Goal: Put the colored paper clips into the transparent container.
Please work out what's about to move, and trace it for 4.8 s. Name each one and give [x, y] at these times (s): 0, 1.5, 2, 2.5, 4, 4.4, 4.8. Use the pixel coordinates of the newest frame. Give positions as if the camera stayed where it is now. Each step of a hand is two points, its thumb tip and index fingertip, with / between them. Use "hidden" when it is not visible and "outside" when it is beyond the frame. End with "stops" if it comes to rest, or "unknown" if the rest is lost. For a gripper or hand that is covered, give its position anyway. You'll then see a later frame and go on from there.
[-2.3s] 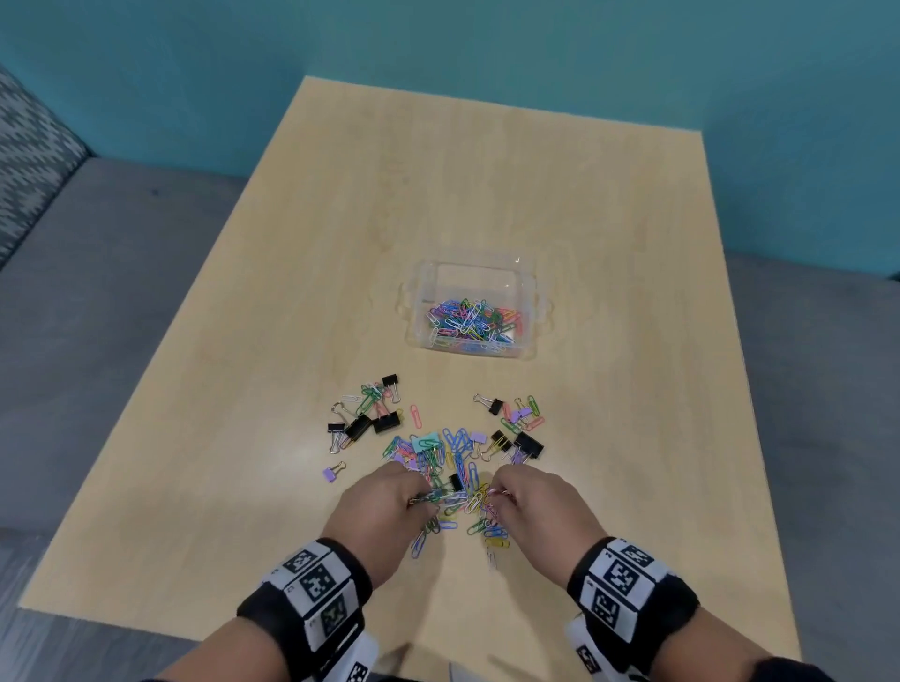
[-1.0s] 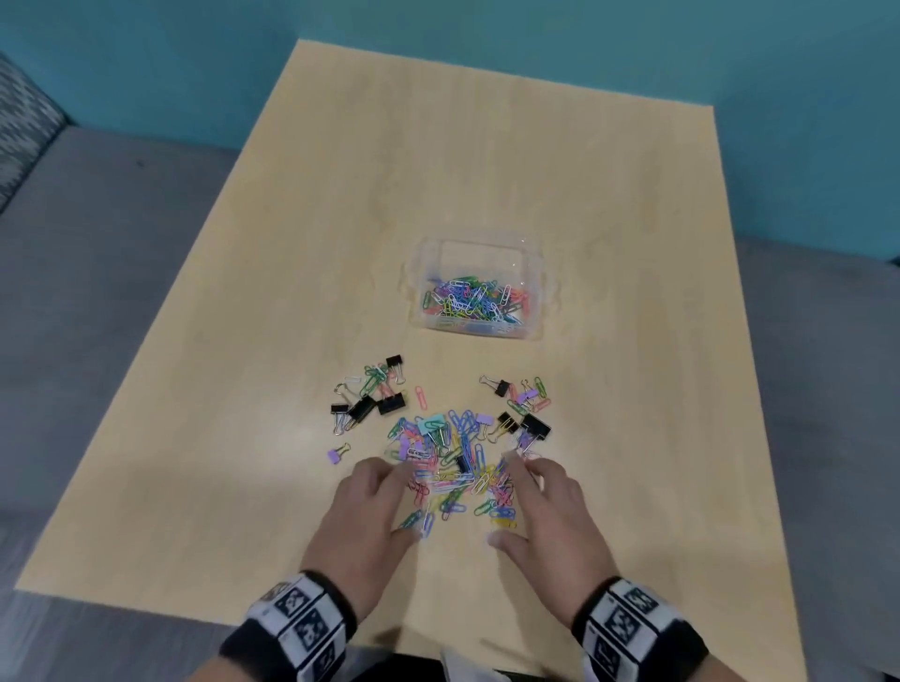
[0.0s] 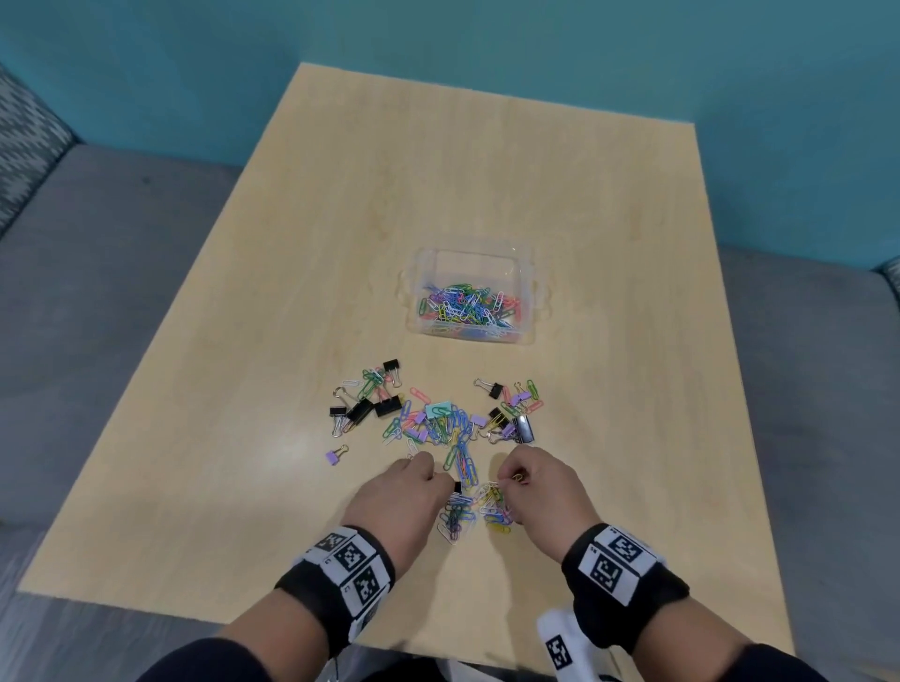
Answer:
bunch of colored paper clips: [472, 502] [454, 488] stops
left hand: [401, 538]/[423, 513] [367, 511]/[390, 491] [370, 521]/[383, 504] [414, 533]/[400, 471] [423, 358]/[423, 360] [411, 308]/[421, 301] [399, 529]/[408, 492]
right hand: [510, 482]/[503, 486] [587, 458]/[543, 409] [600, 492]/[566, 439] [531, 547]/[527, 485] [539, 372]/[531, 367] [529, 319]/[517, 312] [561, 511]/[540, 454]

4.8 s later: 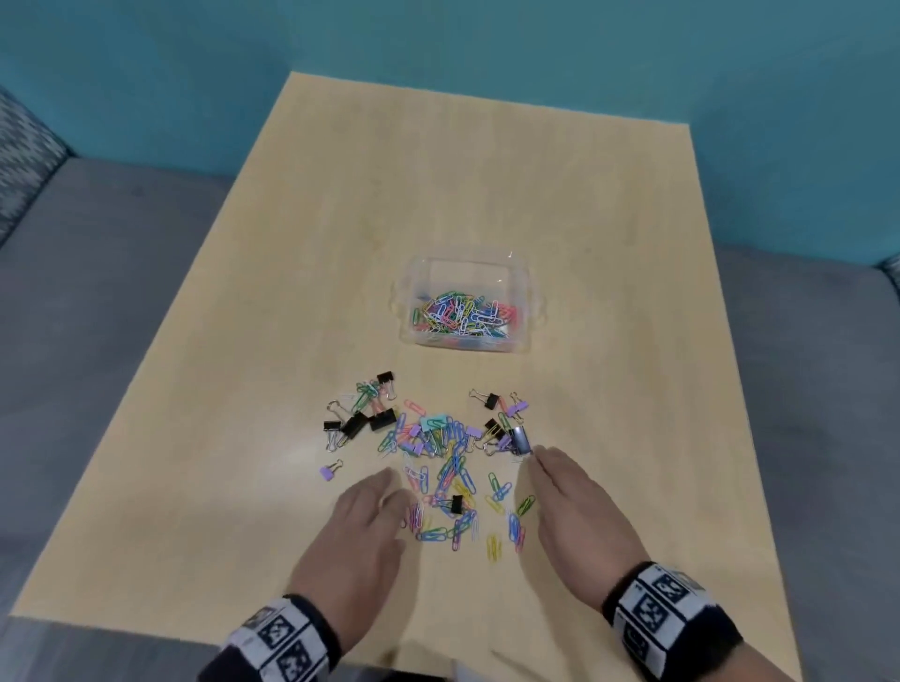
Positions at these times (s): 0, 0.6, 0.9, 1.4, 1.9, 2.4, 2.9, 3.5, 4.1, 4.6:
bunch of colored paper clips: [456, 492] [456, 492] [456, 492] [451, 490] [454, 485] [452, 471] [452, 471] [442, 496] [440, 511] [404, 511]
left hand: [394, 546]/[404, 506] [399, 508]/[395, 472] [403, 548]/[398, 494] [425, 506]/[423, 495] [398, 500]/[410, 488] [391, 460]/[390, 455] [421, 298]/[428, 288] [397, 513]/[420, 485] [393, 460]/[391, 440] [364, 522]/[384, 510]
right hand: [560, 523]/[538, 465] [529, 556]/[511, 497] [517, 564]/[520, 501] [492, 517]/[475, 493] [524, 527]/[504, 497] [534, 453]/[523, 451] [502, 296]/[496, 286] [474, 483]/[451, 443] [465, 481]/[452, 468] [445, 522]/[421, 495]

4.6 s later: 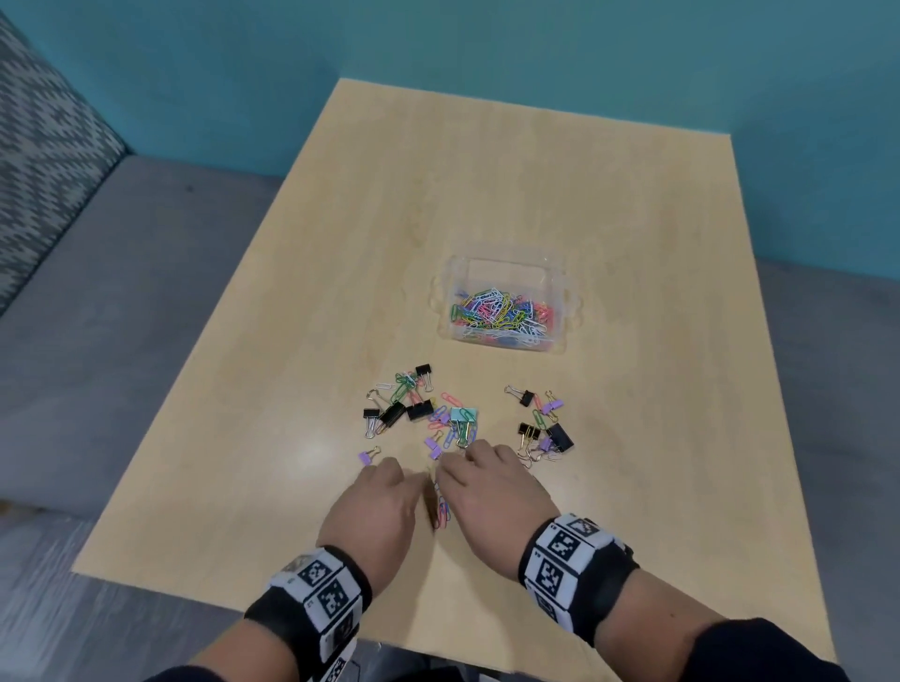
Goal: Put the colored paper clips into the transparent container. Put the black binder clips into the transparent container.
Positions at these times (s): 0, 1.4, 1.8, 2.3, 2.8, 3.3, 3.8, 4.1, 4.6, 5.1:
large black binder clip: [420, 411] [420, 411] [420, 411] [416, 409] [443, 372] stops
bunch of colored paper clips: [440, 499] hidden hidden hidden hidden [495, 471] stops
left hand: [400, 508]/[419, 498] [322, 527]/[357, 471] [365, 455]/[398, 405] [376, 445]/[392, 409] [400, 434]/[405, 417] [367, 374]/[390, 350] [400, 384]/[416, 385] [356, 363]/[379, 359] [406, 393]/[429, 389] [416, 424]/[432, 425]
right hand: [479, 513]/[456, 485] [415, 485]/[386, 454] [435, 517]/[409, 483] [458, 487]/[434, 464] [463, 500]/[435, 470] [471, 503]/[448, 476] [471, 523]/[453, 500] [475, 532]/[458, 516] [480, 548]/[461, 530] [493, 563]/[476, 546]

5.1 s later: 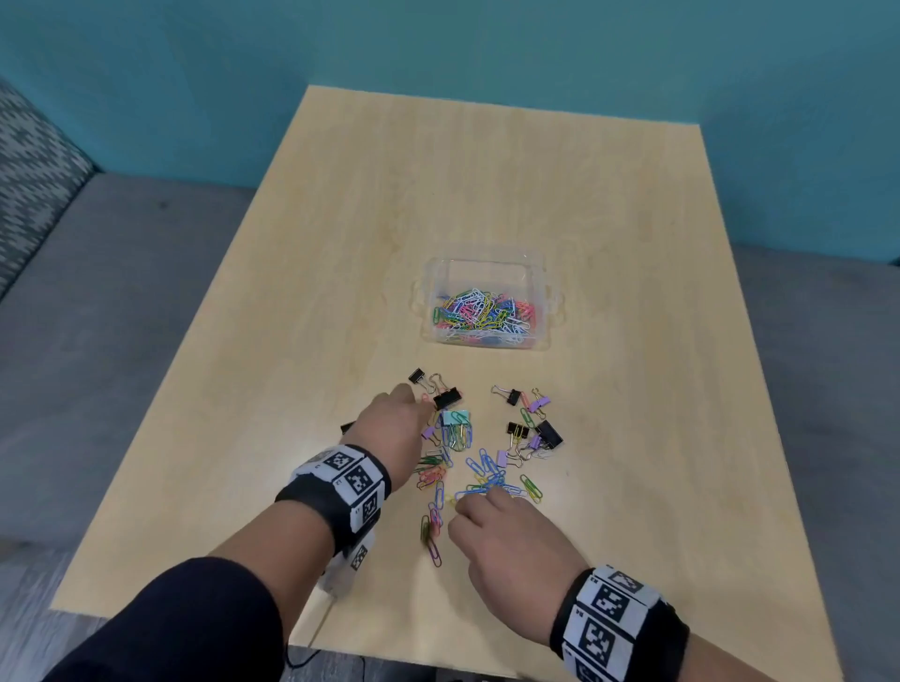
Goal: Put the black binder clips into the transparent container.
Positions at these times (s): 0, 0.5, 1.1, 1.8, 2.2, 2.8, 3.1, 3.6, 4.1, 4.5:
teal binder clip: [456, 418] [456, 418] [456, 418] [462, 424] [461, 435] [444, 401] [427, 398] [399, 391] [370, 385] [396, 402]
left hand: [403, 431]/[420, 431] [429, 409]/[456, 396] [419, 407]/[426, 393] [453, 426]/[459, 421] [471, 446]/[455, 425] [435, 435]/[441, 408] [430, 417]/[451, 400] [444, 411]/[446, 400] [363, 384]/[364, 382] [383, 396]/[387, 390]
right hand: [488, 567]/[470, 551] [498, 557]/[481, 544] [482, 440]/[482, 428] [481, 417]/[479, 416] [519, 421]/[516, 422] [504, 433]/[497, 432] [501, 438]/[496, 435] [485, 440]/[472, 424] [469, 463]/[441, 417] [425, 420]/[411, 394]

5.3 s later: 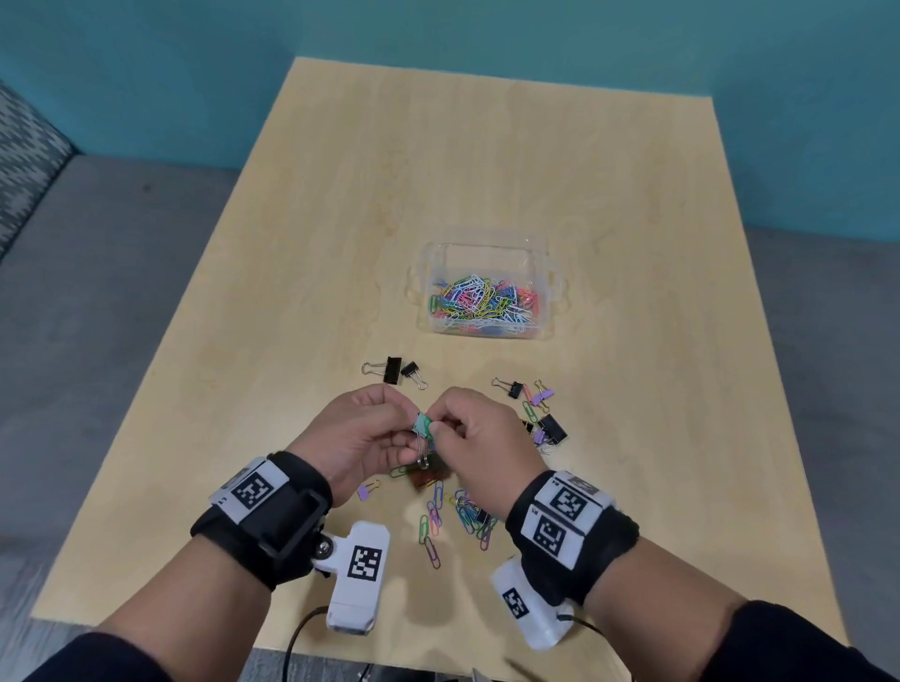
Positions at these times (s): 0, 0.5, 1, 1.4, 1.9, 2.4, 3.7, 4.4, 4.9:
teal binder clip: [423, 426] [433, 439] [373, 408] [332, 385] stops
bunch of colored paper clips: [457, 506] [457, 506] [457, 506] [422, 486] hidden hidden [478, 504] [474, 497] [485, 484]
left hand: [417, 421]/[416, 416] [423, 432]/[422, 429] [348, 390]/[356, 393] [379, 462]/[406, 446] [364, 451]/[396, 428] [362, 458]/[400, 432] [419, 512]/[429, 473] [445, 491]/[448, 482] [447, 476]/[450, 480]
right hand: [436, 427]/[430, 431] [457, 441]/[445, 438] [472, 452]/[454, 434] [452, 493]/[434, 435] [420, 508]/[408, 448] [413, 495]/[407, 438] [545, 552]/[529, 503] [531, 515]/[508, 501] [529, 490]/[533, 494]

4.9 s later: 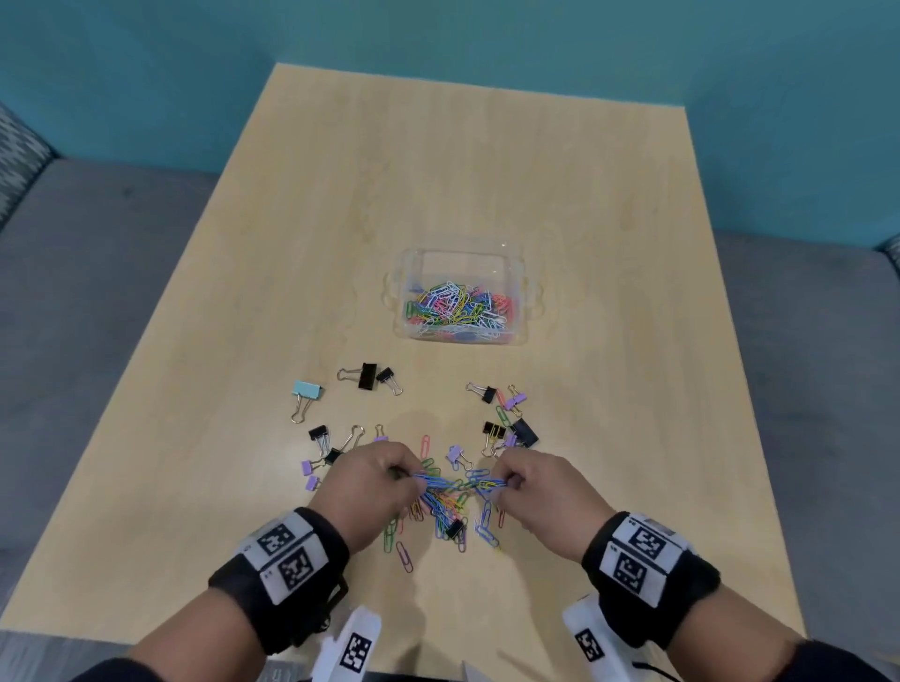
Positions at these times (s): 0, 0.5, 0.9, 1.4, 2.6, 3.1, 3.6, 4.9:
small black binder clip: [454, 529] [454, 529] [454, 529] [454, 529] [454, 529] [454, 529] [454, 529] [427, 485]
bunch of colored paper clips: [456, 489] [446, 496] [446, 496] [441, 502] [451, 499] stops
small bunch of colored paper clips: [458, 482] [474, 290] hidden hidden hidden hidden hidden hidden
small bunch of colored paper clips: hidden hidden hidden hidden [428, 447] [453, 304] hidden hidden
left hand: [419, 482]/[421, 486] [454, 290]/[454, 288] [374, 457]/[385, 442] [422, 530]/[419, 455] [418, 462]/[415, 463] [447, 304]/[447, 289] [398, 495]/[400, 503] [418, 483]/[426, 492]
right hand: [500, 494]/[503, 498] [496, 303]/[493, 300] [522, 475]/[505, 456] [481, 536]/[471, 468] [505, 464]/[509, 465] [494, 307]/[490, 293] [464, 461]/[472, 460] [524, 488]/[507, 480]

